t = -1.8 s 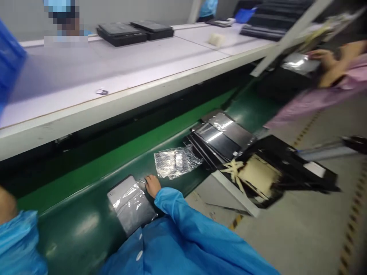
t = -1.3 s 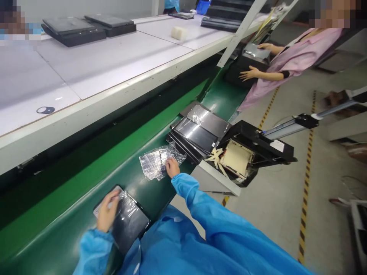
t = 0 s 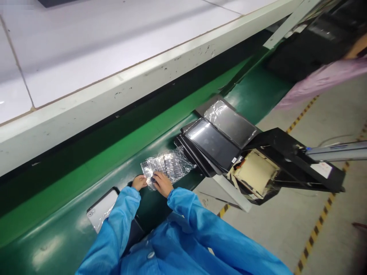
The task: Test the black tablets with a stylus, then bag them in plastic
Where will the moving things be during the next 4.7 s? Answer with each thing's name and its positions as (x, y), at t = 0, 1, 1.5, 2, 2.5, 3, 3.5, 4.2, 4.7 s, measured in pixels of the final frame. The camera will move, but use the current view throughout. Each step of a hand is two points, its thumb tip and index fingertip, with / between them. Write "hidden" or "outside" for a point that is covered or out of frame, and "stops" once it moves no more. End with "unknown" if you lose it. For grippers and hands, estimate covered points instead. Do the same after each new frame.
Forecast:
gray-backed tablet in clear plastic: (112, 218) (112, 218) (112, 218) (120, 230) (123, 227) (120, 226) (117, 224) (113, 221) (113, 221)
right hand: (155, 182)/(152, 177) (150, 175)/(151, 175) (149, 174)/(152, 176) (95, 214)/(98, 213) (89, 219)/(92, 217) (112, 203)/(113, 198) (182, 169)/(183, 169) (182, 176)/(180, 178) (182, 173)/(179, 173)

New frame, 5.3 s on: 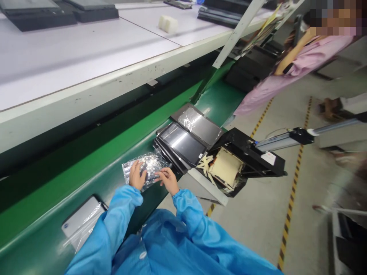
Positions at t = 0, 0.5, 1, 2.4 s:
gray-backed tablet in clear plastic: (89, 228) (89, 228) (89, 246) (89, 241)
right hand: (159, 172)/(161, 172) (99, 197)/(101, 193) (76, 219)/(79, 216) (86, 208)/(88, 206)

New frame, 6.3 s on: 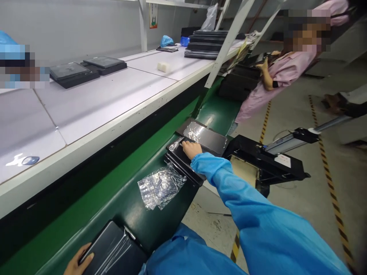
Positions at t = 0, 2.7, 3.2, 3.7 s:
gray-backed tablet in clear plastic: (114, 256) outside outside outside
left hand: (90, 251)/(91, 245) outside outside outside

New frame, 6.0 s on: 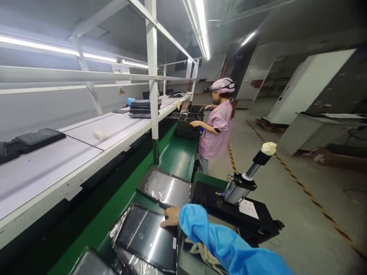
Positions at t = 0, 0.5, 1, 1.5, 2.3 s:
black tablet with white label: (148, 237) (161, 226) (207, 209) (197, 213) (142, 254)
right hand: (163, 217)/(171, 215) (170, 219)/(179, 219) (233, 222)/(231, 225) (219, 223)/(219, 222) (160, 235)/(159, 229)

